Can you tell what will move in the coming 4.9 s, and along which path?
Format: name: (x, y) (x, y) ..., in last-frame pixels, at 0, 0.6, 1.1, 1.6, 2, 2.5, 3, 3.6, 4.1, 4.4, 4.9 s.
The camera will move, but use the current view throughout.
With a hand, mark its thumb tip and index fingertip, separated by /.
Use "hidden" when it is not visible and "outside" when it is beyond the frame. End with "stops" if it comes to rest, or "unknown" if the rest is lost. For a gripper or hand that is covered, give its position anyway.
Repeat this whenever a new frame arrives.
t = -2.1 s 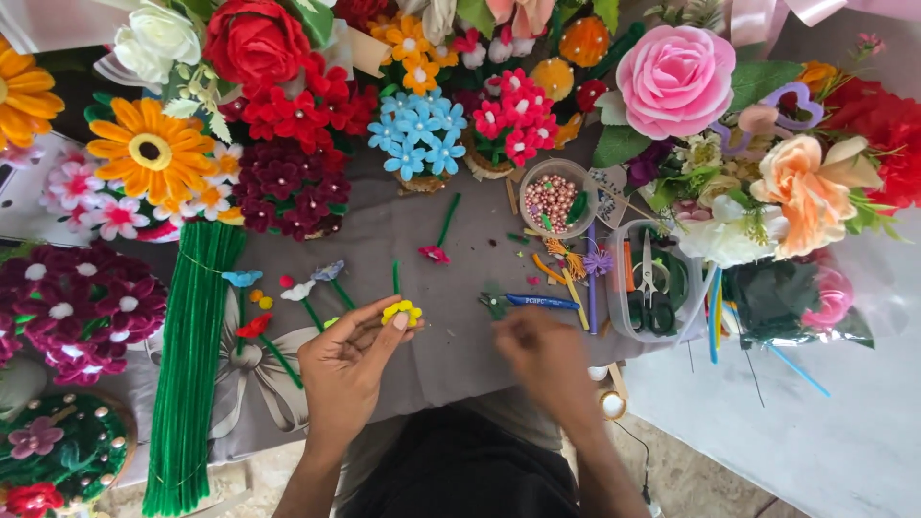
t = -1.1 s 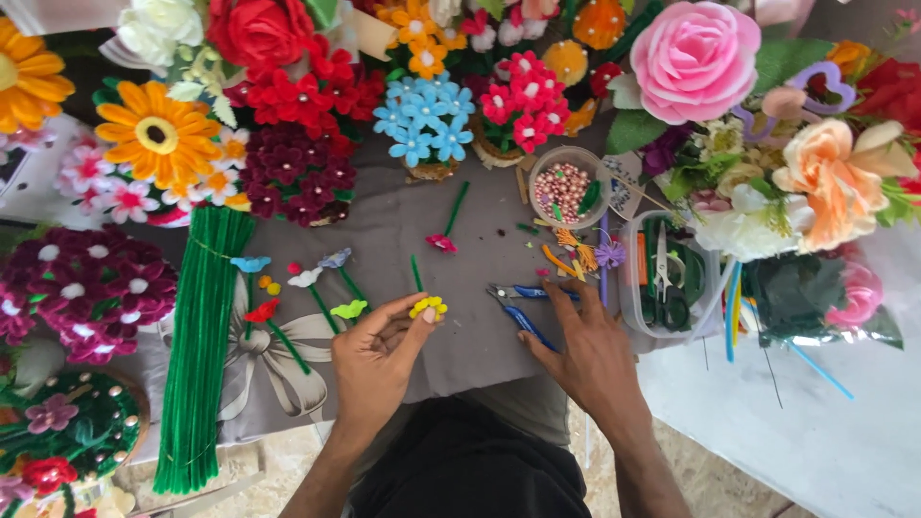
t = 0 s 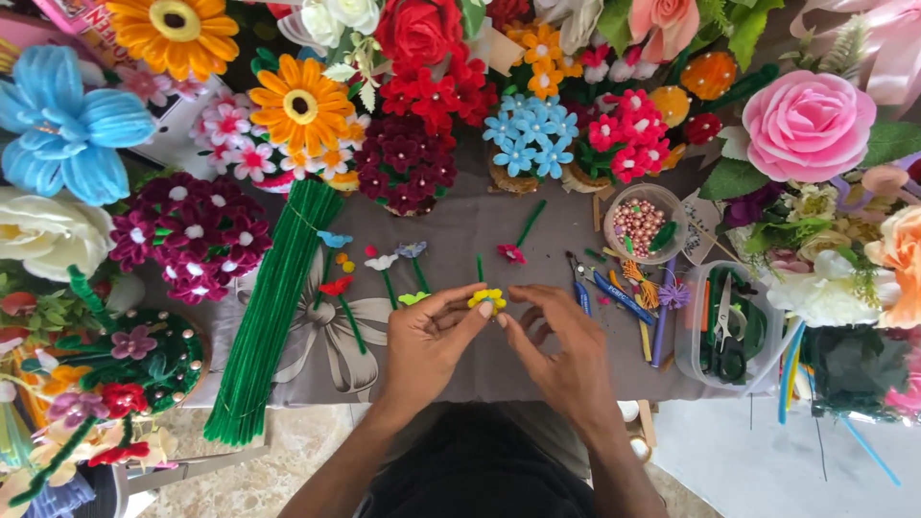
yellow pipe-cleaner flower with green stem: (486, 299) (490, 293) (502, 293) (503, 291) (489, 289) (481, 306) (484, 343) (471, 361) (492, 343) (498, 342) (496, 304)
white hot glue gun: hidden hidden hidden hidden hidden hidden (595, 417) hidden hidden hidden (665, 369)
left hand: (490, 310)/(485, 283) (492, 308)/(489, 279) (498, 313)/(495, 284) (499, 300)/(494, 279) (485, 293)/(481, 273) (485, 311)/(475, 279) (488, 345)/(487, 333) (472, 359)/(483, 350) (489, 353)/(505, 330) (504, 370)/(512, 328) (495, 321)/(491, 290)
right hand: (500, 321)/(507, 288) (501, 303)/(502, 294) (505, 302)/(510, 298) (503, 306)/(511, 307) (532, 296)/(538, 297) (547, 400)/(561, 409) (594, 437)/(601, 454) (573, 410)/(574, 421) unknown

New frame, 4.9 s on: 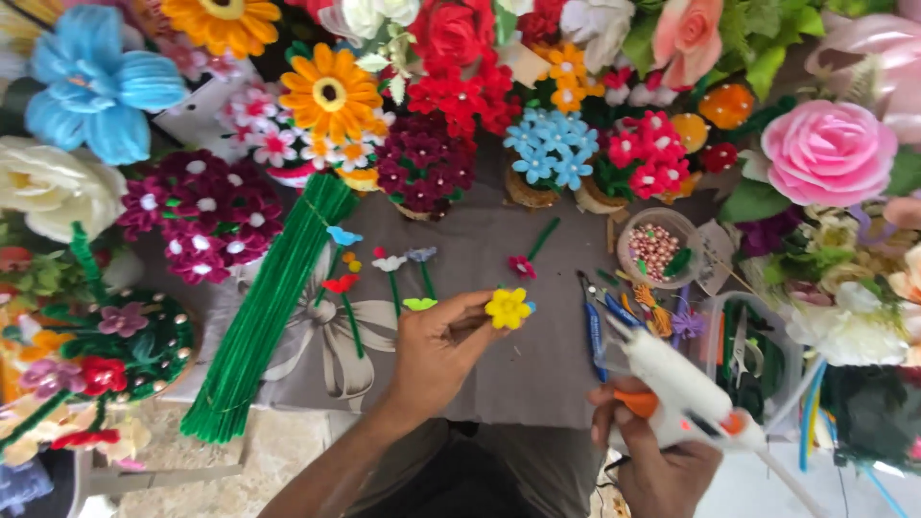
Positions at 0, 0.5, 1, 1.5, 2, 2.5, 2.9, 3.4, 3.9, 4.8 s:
yellow pipe-cleaner flower with green stem: (507, 308) (514, 260) (517, 257) (511, 258) (511, 256) (512, 254) (510, 246) (504, 233) stops
white hot glue gun: (682, 388) (627, 338) (601, 324) (569, 324) (574, 321) (573, 313) (569, 302) (561, 285) stops
left hand: (505, 325)/(503, 293) (499, 272)/(498, 246) (499, 265)/(505, 240) (494, 267)/(502, 241) (494, 266)/(501, 239) (495, 264)/(500, 238) (494, 257)/(498, 229) (490, 244)/(495, 218) stops
right hand: (623, 402)/(618, 386) (606, 353)/(591, 331) (584, 338)/(575, 332) (555, 336)/(564, 327) (556, 335)/(580, 325) (554, 327)/(579, 330) (550, 319)/(577, 328) (543, 303)/(568, 314) (542, 301)/(562, 298) (541, 306)/(565, 302)

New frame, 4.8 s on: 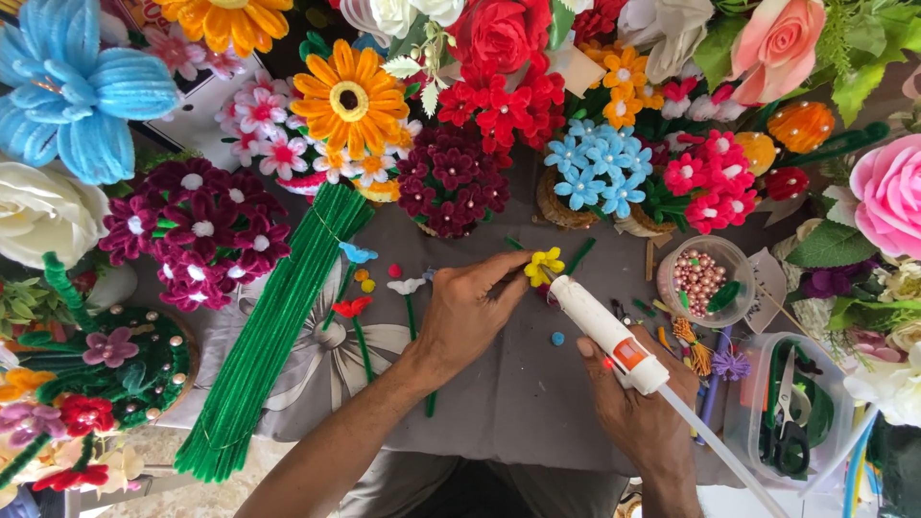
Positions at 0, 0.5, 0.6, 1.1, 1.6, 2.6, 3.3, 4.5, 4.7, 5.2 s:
white hot glue gun: (607, 334) (607, 333) (610, 332) (610, 331) (612, 335) (697, 334) (690, 342) (676, 329) stops
right hand: (582, 351)/(609, 346) (581, 351)/(611, 342) (583, 351)/(609, 340) (585, 348)/(609, 349) (587, 356)/(610, 364) (664, 345)/(647, 365) (657, 344)/(631, 390) (651, 362)/(660, 364) (574, 351)/(576, 329) (564, 337)/(562, 330)

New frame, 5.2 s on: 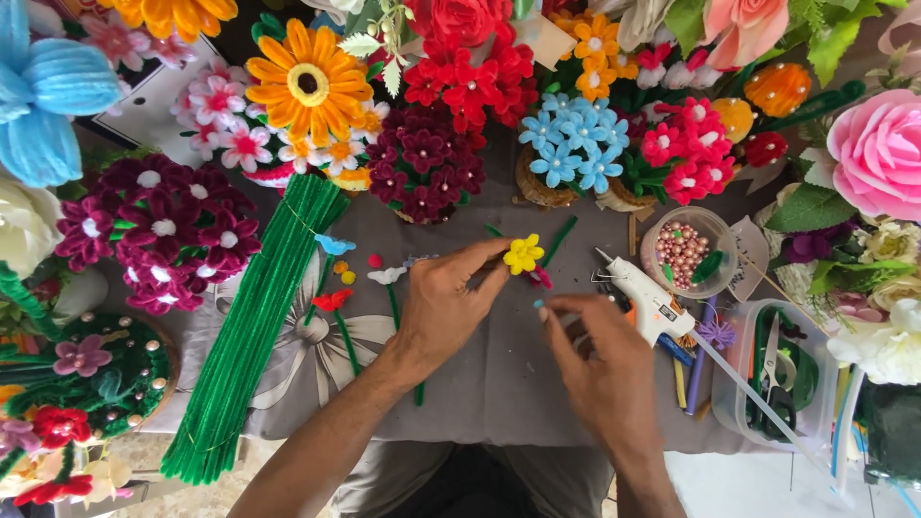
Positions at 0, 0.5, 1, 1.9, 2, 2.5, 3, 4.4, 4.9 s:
small blue pom-pom: (538, 304) (525, 258) (523, 255) (521, 254) (522, 254) (522, 253) hidden (519, 256) (513, 249)
right hand: (545, 318)/(543, 312) (534, 260)/(536, 258) (533, 258)/(536, 255) (541, 267)/(528, 252) (550, 265)/(542, 253) (533, 261)/(531, 255) (529, 259)/(524, 257) (550, 276)/(565, 228) unknown

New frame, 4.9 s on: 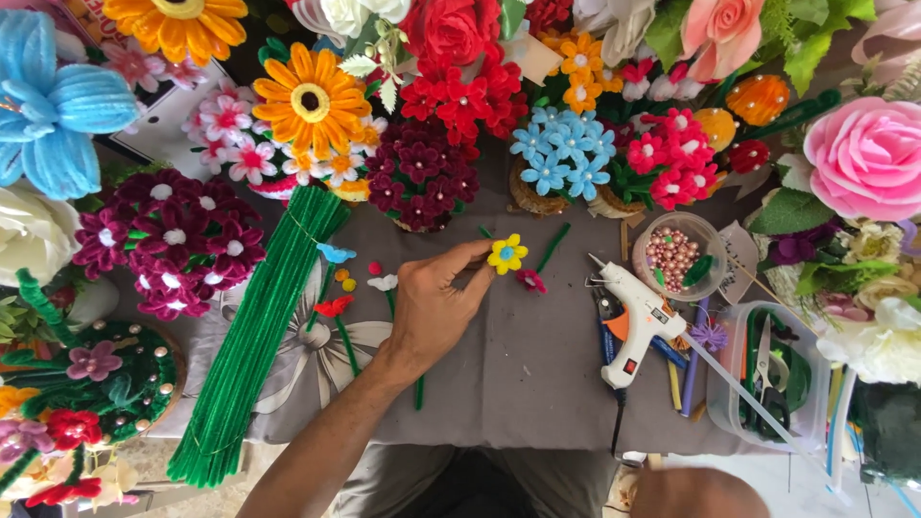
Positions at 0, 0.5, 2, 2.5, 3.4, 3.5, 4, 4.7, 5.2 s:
yellow pipe-cleaner flower with green stem: (507, 253) (511, 256) (463, 243) stops
small white pom-pom: hidden outside (545, 293) (537, 278) (520, 303) (518, 306) (509, 319) stops
left hand: (494, 265)/(495, 242) (493, 269)/(504, 239) (523, 297)/(536, 279) (515, 285)/(525, 267) (518, 287)/(532, 269) (518, 287)/(534, 271) (511, 283)/(527, 271) stops

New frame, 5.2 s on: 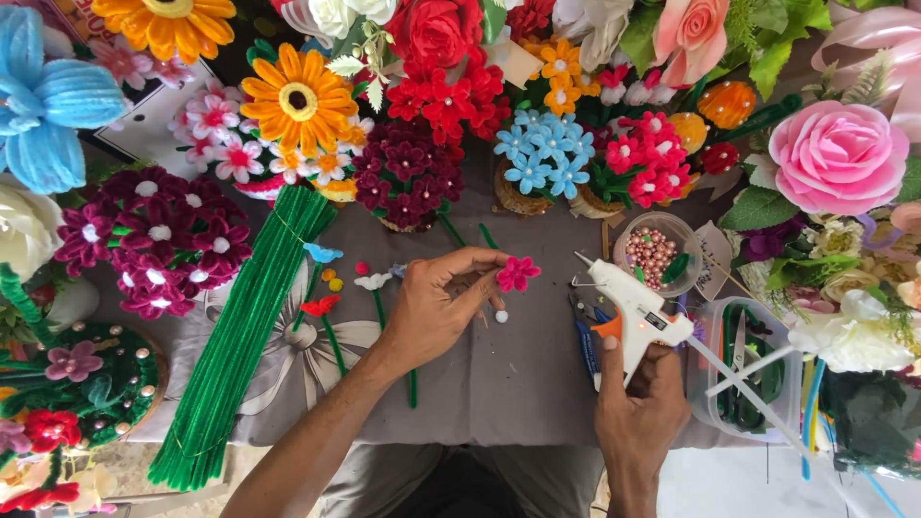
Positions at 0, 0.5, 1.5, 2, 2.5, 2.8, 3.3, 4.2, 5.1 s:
white hot glue gun: (639, 308) (637, 355) (586, 345) (585, 344) (585, 345) (585, 345) (586, 343) (634, 333) (703, 285)
right hand: (614, 342)/(628, 348) (606, 363)/(609, 331) (563, 367)/(586, 347) (558, 362)/(589, 338) (560, 366)/(598, 341) (559, 362)/(589, 341) (561, 362)/(593, 343) (628, 343)/(593, 343) (677, 292)/(654, 318)

